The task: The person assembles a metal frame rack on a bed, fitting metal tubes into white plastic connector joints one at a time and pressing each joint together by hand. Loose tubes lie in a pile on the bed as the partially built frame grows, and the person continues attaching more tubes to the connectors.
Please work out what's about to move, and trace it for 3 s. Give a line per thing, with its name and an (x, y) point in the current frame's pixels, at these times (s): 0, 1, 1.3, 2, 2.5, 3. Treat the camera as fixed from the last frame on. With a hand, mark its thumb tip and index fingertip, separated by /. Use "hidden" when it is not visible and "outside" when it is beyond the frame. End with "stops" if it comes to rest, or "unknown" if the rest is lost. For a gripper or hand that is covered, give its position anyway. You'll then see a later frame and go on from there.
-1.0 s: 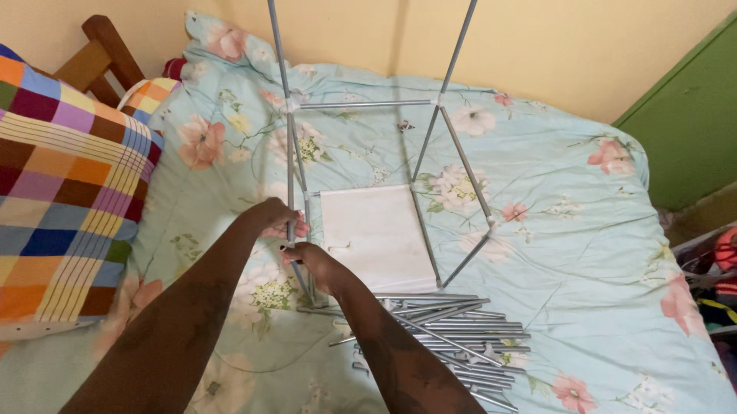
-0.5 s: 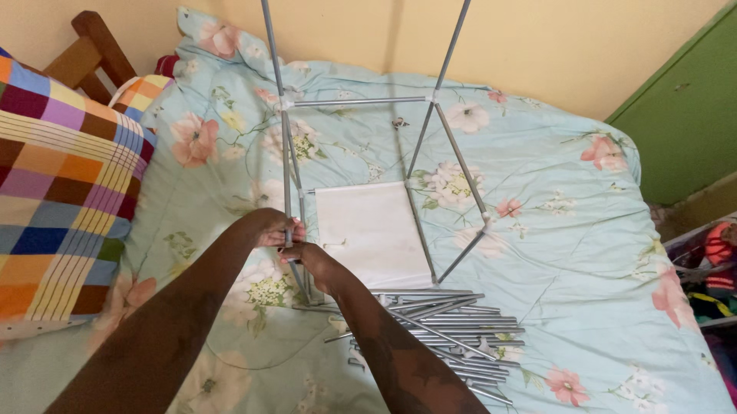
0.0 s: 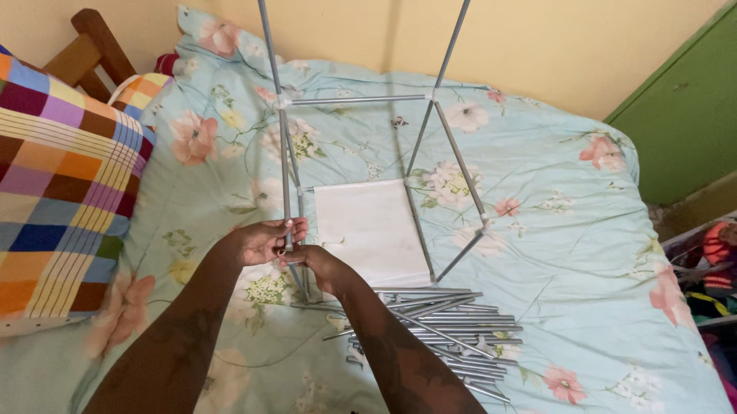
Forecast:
left hand: (293, 221)/(307, 222) (283, 234)/(294, 230) (303, 267)/(303, 263) (295, 256)/(293, 265) (290, 260)/(288, 262) (289, 260)/(294, 257)
right hand: (281, 254)/(275, 256) (290, 242)/(286, 250) (283, 243)/(302, 255) (295, 259)/(292, 256) (286, 259)/(285, 237) (287, 255)/(306, 233)

